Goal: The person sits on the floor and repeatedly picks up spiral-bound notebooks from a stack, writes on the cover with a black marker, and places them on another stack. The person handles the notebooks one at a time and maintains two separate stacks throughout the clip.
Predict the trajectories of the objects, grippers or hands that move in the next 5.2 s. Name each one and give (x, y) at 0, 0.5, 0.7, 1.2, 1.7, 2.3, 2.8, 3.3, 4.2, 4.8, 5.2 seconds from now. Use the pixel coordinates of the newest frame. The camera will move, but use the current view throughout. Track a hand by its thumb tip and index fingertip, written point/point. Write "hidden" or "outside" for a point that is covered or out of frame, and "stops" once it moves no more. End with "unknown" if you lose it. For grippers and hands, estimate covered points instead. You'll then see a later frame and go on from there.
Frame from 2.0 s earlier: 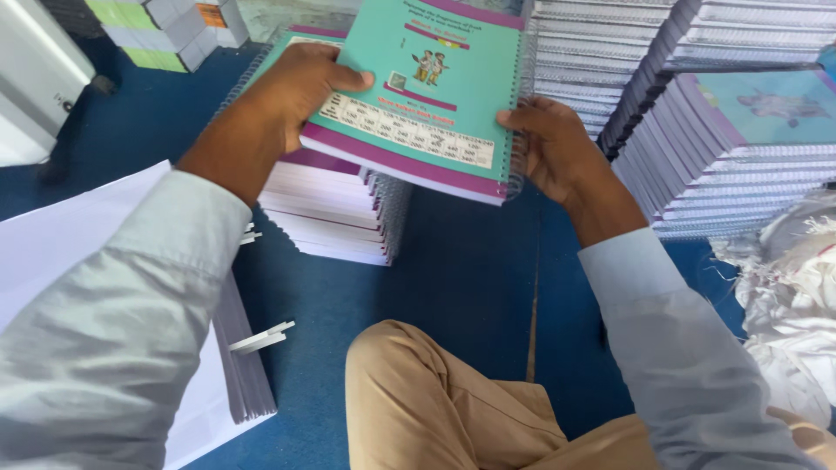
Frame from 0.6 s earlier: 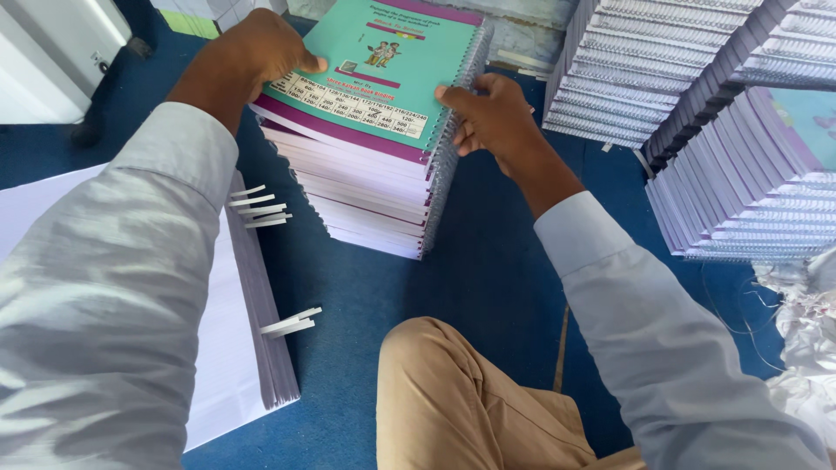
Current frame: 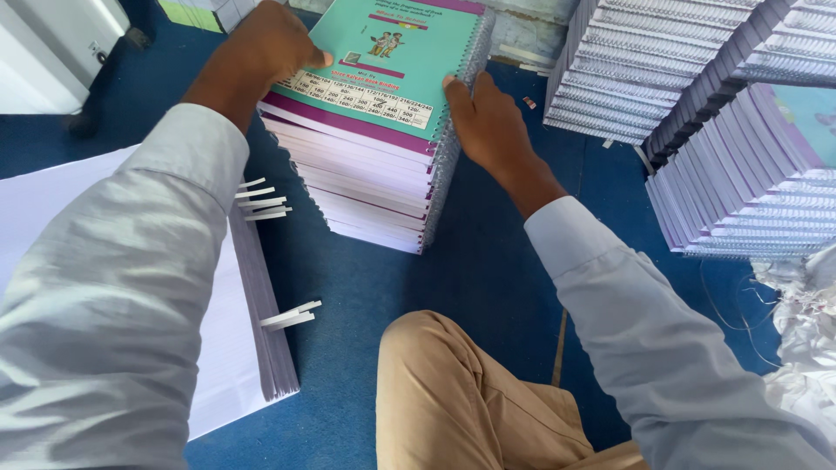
left hand: (330, 62)/(304, 49) (310, 31)/outside (263, 79)/(196, 76) (328, 112)/(297, 140) (326, 116)/(298, 140) (349, 135)/(323, 166) (349, 145)/(329, 170) (363, 164)/(351, 191) (428, 237)/(438, 244) (539, 264)/(537, 267) (543, 276)/(537, 282)
right hand: (451, 83)/(468, 105) (490, 96)/(486, 105) (500, 114)/(495, 123) (477, 118)/(462, 120) (476, 119)/(464, 119) (469, 126)/(446, 129) (474, 125)/(455, 130) (471, 136)/(446, 146) (555, 175)/(515, 197) (629, 287)/(631, 310) (638, 322)/(656, 343)

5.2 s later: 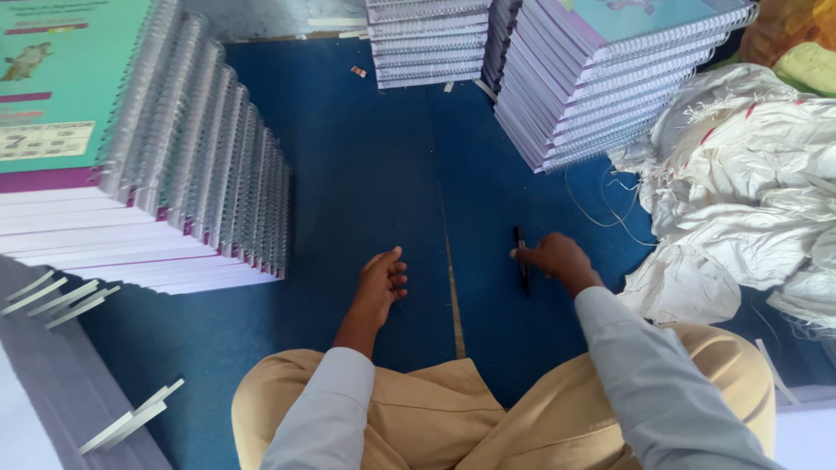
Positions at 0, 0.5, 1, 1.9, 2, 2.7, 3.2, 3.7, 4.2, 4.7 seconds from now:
teal spiral notebook with light blue front: (640, 13) (640, 13) (640, 13) outside outside outside (598, 22) (488, 127) (448, 207) (441, 224)
black marker: (522, 260) (555, 244) stops
left hand: (399, 249)/(400, 256) (401, 252)/(401, 262) (405, 251)/(405, 261) (410, 247)/(412, 258) (410, 247)/(412, 259) (409, 247)/(411, 259) (408, 249)/(409, 260) (386, 227)/(417, 231) (419, 242)/(410, 224) (422, 252)/(406, 234)
right hand: (516, 255)/(540, 268) (548, 255)/(567, 250) (565, 208)/(577, 218) (673, 44)/(664, 33) (673, 48)/(667, 34) (654, 49)/(661, 33) (628, 58)/(634, 22) (540, 107)/(538, 101) (490, 177)/(487, 177) (481, 201)/(481, 202)

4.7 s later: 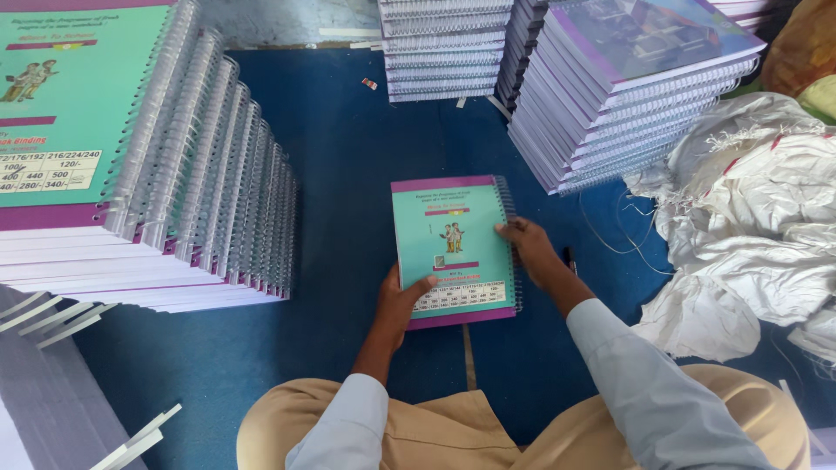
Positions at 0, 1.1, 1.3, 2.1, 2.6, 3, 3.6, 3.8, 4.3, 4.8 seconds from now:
teal spiral notebook with light blue front: (455, 249) (449, 263) stops
black marker: (571, 261) (575, 282) (575, 281) (510, 300) (507, 306) (505, 307) (506, 306) (515, 299) (557, 270) (548, 284)
left hand: (435, 281)/(417, 258) (423, 307)/(403, 287) (421, 317)/(402, 287) (421, 318)/(401, 288) (420, 318)/(401, 287) (420, 317)/(399, 287) (420, 318)/(398, 288) (419, 318)/(397, 288) (419, 313)/(397, 287) (417, 304)/(404, 293)
right hand: (497, 227)/(495, 226) (564, 282)/(585, 288) (562, 282)/(579, 293) (502, 289)/(487, 281) (484, 304)/(480, 296) (479, 306)/(476, 298) (483, 304)/(477, 296) (492, 290)/(486, 291) (537, 269)/(545, 289) (535, 284)/(552, 297)

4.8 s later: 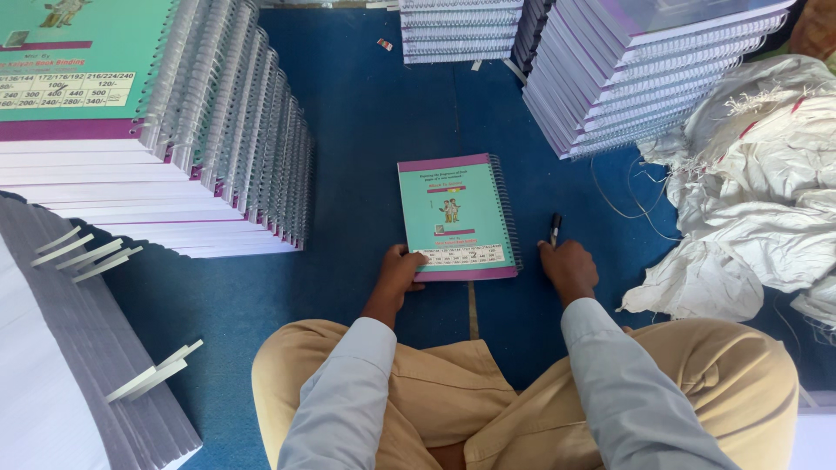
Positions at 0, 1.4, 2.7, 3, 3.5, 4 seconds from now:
teal spiral notebook with light blue front: (456, 217) (456, 203) (454, 136) (383, 44) outside outside
black marker: (554, 240) (541, 254) stops
left hand: (425, 256)/(414, 248) (453, 178)/(460, 164) (375, 112)/(370, 85) outside outside outside
right hand: (541, 242)/(558, 257) (486, 192)/(482, 125) (503, 115)/(506, 114) (487, 27)/(454, 38) outside outside

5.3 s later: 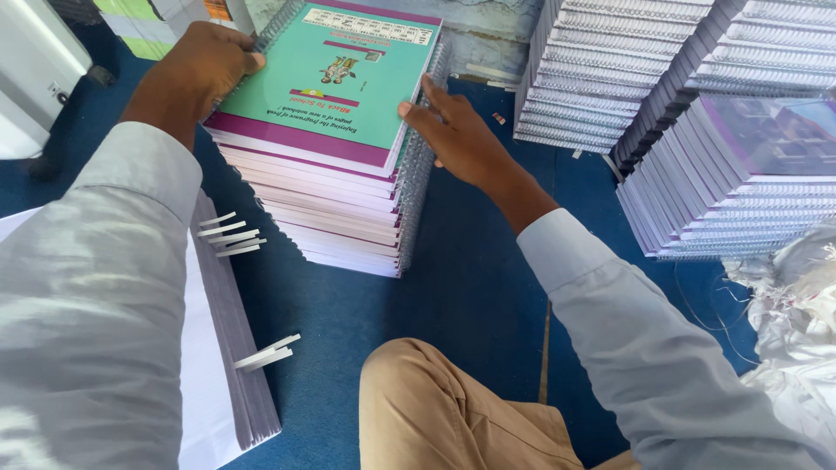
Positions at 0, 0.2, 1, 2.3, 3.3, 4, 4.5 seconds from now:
teal spiral notebook with light blue front: (333, 81) (331, 82) (330, 81) (330, 83) (333, 84) (337, 80) (282, 57)
left hand: (265, 60)/(255, 40) (263, 61)/(254, 48) (255, 59)/(239, 57) (294, 68)/(261, 59) (401, 142)/(357, 84) (403, 128)/(361, 84) (585, 243)/(605, 222)
right hand: (405, 108)/(431, 78) (403, 110)/(430, 81) (416, 136)/(421, 115) (389, 158)/(393, 154) (459, 189)/(460, 188) (544, 232)/(541, 233) (611, 285)/(608, 288)

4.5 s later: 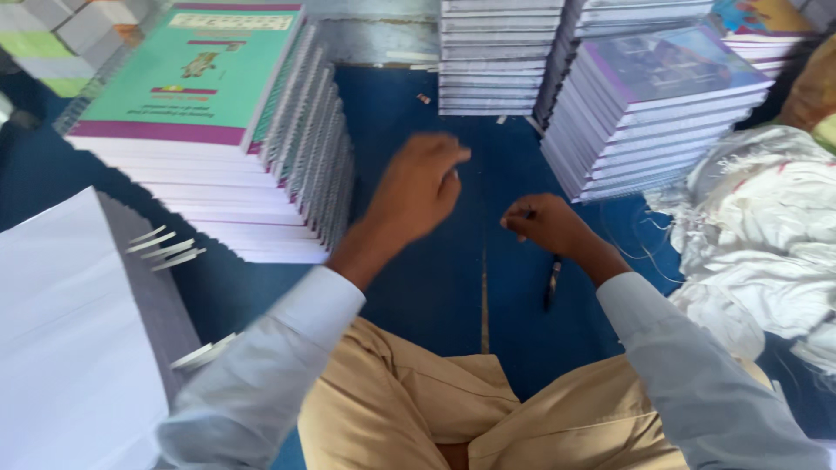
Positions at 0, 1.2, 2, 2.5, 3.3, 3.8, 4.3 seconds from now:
purple spiral notebook with house picture: (673, 64) (673, 64) (659, 76) (662, 73) (628, 82) (624, 84) (612, 86)
left hand: (449, 178)/(462, 154) (602, 110)/(596, 118) (634, 101)/(617, 108) (638, 70)/(621, 87) (592, 97)/(580, 107) (602, 93)/(596, 99) (600, 86)/(588, 97)
right hand: (507, 221)/(508, 226) (564, 245)/(568, 241) (562, 245)/(557, 235) (560, 247)/(558, 238) (559, 251)/(559, 242) stops

